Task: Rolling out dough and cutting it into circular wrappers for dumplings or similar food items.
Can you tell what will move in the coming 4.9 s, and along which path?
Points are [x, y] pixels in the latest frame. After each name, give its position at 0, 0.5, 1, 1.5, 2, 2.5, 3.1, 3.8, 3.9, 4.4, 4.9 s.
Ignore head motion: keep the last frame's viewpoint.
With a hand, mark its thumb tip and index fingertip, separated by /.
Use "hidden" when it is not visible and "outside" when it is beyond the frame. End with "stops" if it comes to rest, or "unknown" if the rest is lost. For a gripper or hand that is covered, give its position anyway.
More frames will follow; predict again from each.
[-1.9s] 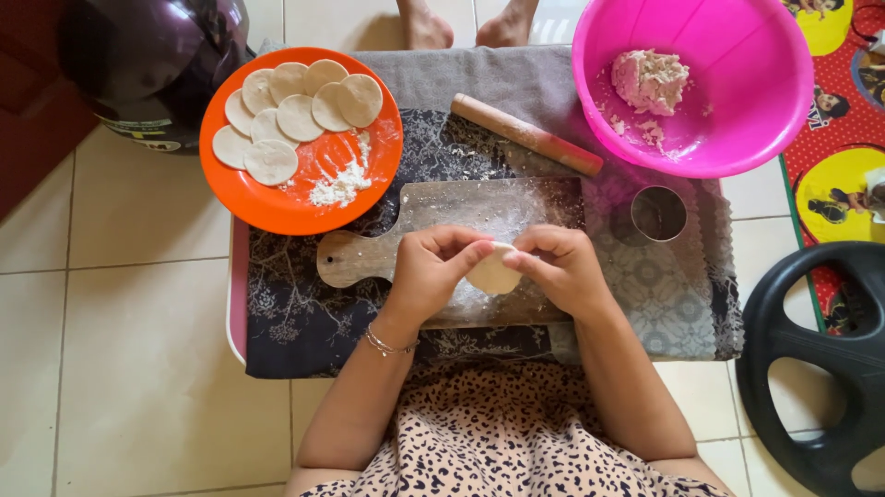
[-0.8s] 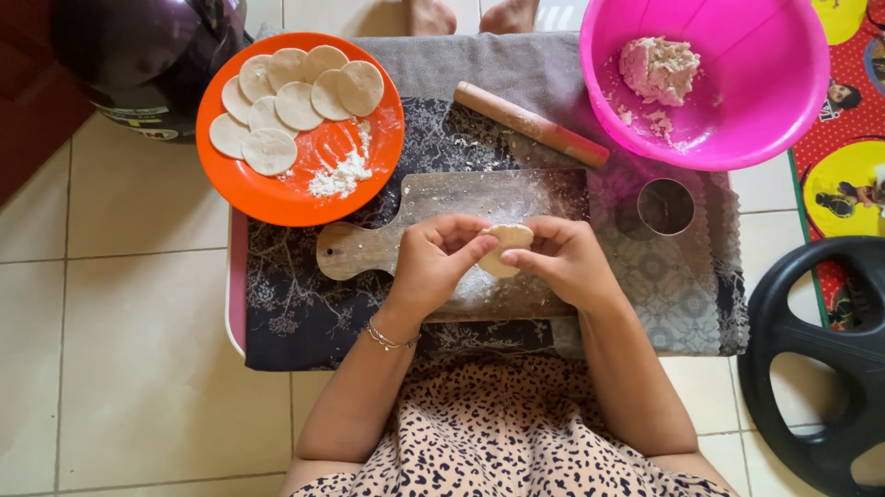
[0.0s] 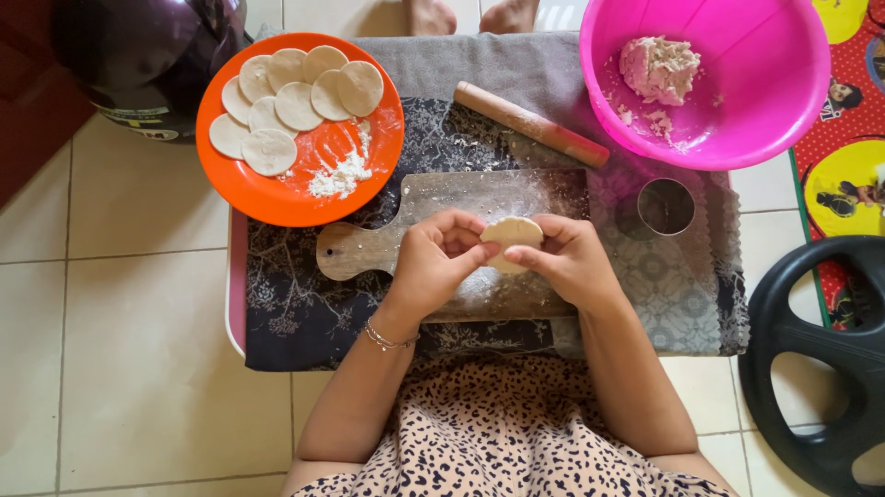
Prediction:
flat round piece of dough: [512, 243] [516, 249] [512, 237] [496, 223] [498, 241] [496, 245] [497, 246] [500, 249] [499, 248] [498, 231] [504, 232]
left hand: [493, 251]/[486, 230] [504, 262]/[490, 223] [495, 241]/[491, 221] [484, 230]/[480, 209] [489, 231]/[485, 219] [495, 243]/[489, 220] [488, 230]/[486, 220] [499, 249]/[492, 223] [494, 244]/[486, 219] [491, 245]/[477, 212] [484, 236]/[483, 225]
right hand: [499, 260]/[514, 256] [514, 242]/[521, 252] [516, 243]/[519, 244] [536, 227]/[534, 179] [507, 260]/[514, 247] [509, 243]/[505, 239] [513, 247]/[514, 200] [514, 244]/[512, 229] [507, 259]/[507, 219] [514, 245]/[515, 228] [527, 230]/[523, 233]

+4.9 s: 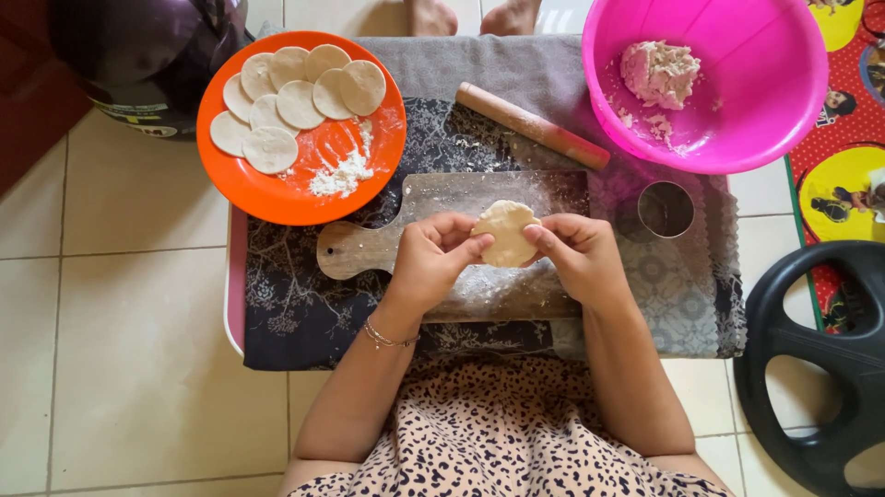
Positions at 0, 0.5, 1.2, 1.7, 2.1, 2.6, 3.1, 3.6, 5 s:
flat round piece of dough: [506, 233] [508, 225] [507, 226] [510, 224] [508, 228] [509, 256] [496, 237] stops
wooden rolling pin: [532, 126] [532, 126] [532, 126] [532, 126] [532, 126] [531, 131] [525, 110] [542, 184] [494, 246]
left hand: [487, 237]/[486, 225] [496, 236]/[491, 213] [497, 250]/[486, 211] [494, 240]/[487, 222] [499, 256]/[493, 220] [510, 243]/[510, 230] [535, 303]/[508, 226] [539, 283]/[514, 229] [443, 225]/[446, 205]
right hand: [529, 231]/[525, 234] [532, 226]/[528, 228] [510, 254]/[516, 236] [505, 252]/[514, 222] [519, 238]/[521, 241] [543, 156]/[538, 140] [544, 118]/[546, 118] [562, 217]/[561, 183] [530, 258]/[517, 236]

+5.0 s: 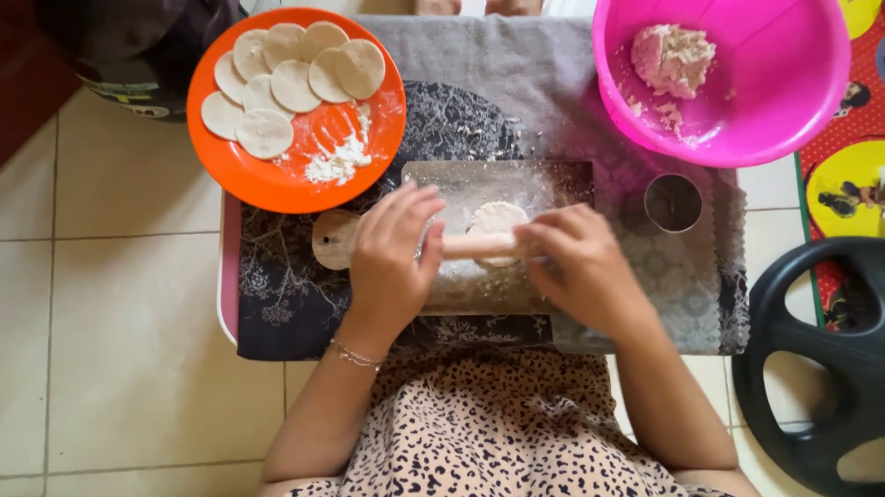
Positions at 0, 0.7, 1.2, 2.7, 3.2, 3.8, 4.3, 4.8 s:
wooden rolling pin: [495, 246] [496, 250] [496, 254] [499, 256] [499, 258] [499, 263] [499, 264] [498, 247]
left hand: [442, 222]/[445, 201] [456, 231]/[444, 167] [454, 232]/[439, 171] [464, 233]/[437, 173] [464, 237]/[437, 177] [464, 247]/[440, 189] [466, 251]/[436, 190] [463, 219]/[434, 160]
right hand: [531, 256]/[518, 233] [536, 245]/[544, 187] [536, 251]/[545, 193] [547, 228]/[565, 173] [548, 231]/[564, 179] [547, 239]/[561, 187] [545, 244]/[560, 190] [541, 210]/[559, 158]

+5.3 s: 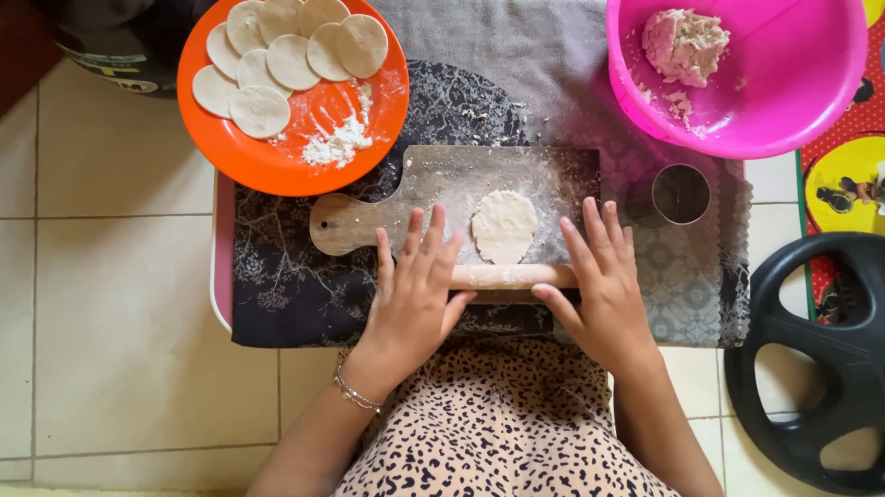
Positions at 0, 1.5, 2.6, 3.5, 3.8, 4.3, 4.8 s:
wooden rolling pin: [505, 276] [504, 222] [504, 232] [504, 251] [503, 270] [506, 226] [506, 207]
left hand: [474, 292]/[462, 229] [470, 151]/[420, 95] [475, 182]/[429, 120] [484, 224]/[441, 153] [494, 282]/[462, 202] [478, 246]/[464, 214] [480, 160]/[448, 99]
right hand: [533, 286]/[559, 219] [540, 158]/[556, 124] [537, 179]/[561, 135] [532, 219]/[562, 164] [535, 282]/[547, 237] [537, 242]/[554, 211] [540, 165]/[566, 121]

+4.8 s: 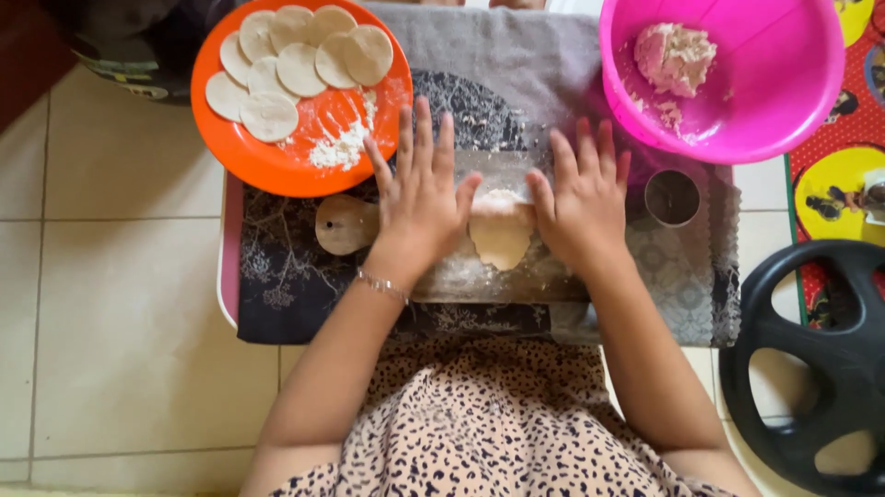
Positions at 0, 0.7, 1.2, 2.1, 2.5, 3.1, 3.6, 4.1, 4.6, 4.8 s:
wooden rolling pin: [501, 213] [500, 217] [499, 206] [499, 206] [500, 190] [500, 224] [500, 188] [501, 202] [501, 189] [500, 205]
left hand: [476, 168]/[445, 111] [478, 193]/[446, 130] [473, 159]/[435, 96] [470, 158]/[433, 99] [475, 134]/[434, 75] [476, 200]/[449, 138] [475, 126]/[439, 69] [481, 159]/[444, 95] [481, 136]/[444, 75] [478, 171]/[447, 107]
right hand: [532, 173]/[556, 132] [534, 193]/[555, 152] [532, 158]/[556, 116] [537, 157]/[554, 116] [531, 130]/[549, 95] [530, 207]/[548, 155] [520, 134]/[545, 98] [525, 167]/[549, 123] [524, 133]/[542, 98] [527, 176]/[547, 127]

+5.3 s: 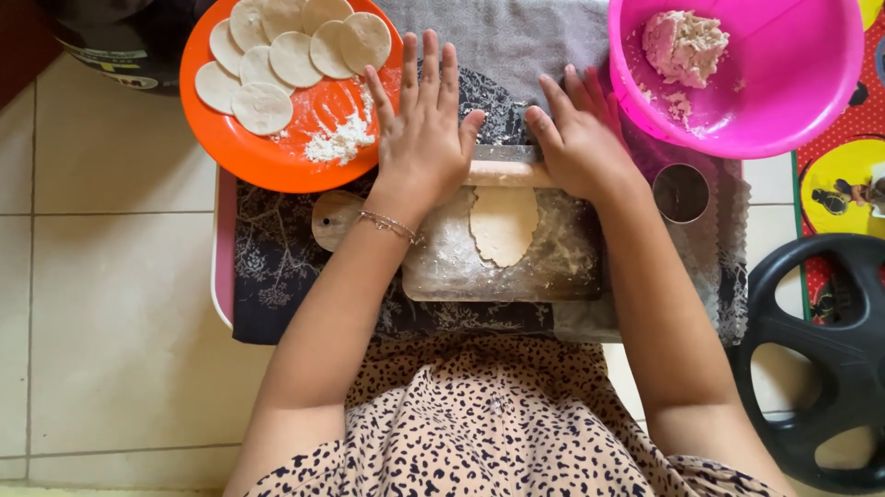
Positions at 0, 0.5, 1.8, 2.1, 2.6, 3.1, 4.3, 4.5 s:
flat round piece of dough: [503, 222] [503, 222] [503, 222] [503, 222] [503, 222] [503, 222] [543, 230] [545, 231]
wooden rolling pin: [501, 174] [502, 205] [505, 157] [507, 164] [547, 126] stops
left hand: [478, 106]/[442, 43] [479, 172]/[455, 109] [461, 164]/[474, 131] [465, 181]/[471, 142] [573, 298]/[535, 215] [521, 245]/[479, 199] [497, 230]/[484, 224] [500, 227]/[490, 226]
right hand: [531, 110]/[545, 80] [529, 175]/[546, 127] [556, 180]/[556, 150] [560, 182]/[556, 156] [586, 164]/[579, 137] [588, 165]/[582, 139] [592, 168]/[590, 139] [591, 169]/[591, 138]

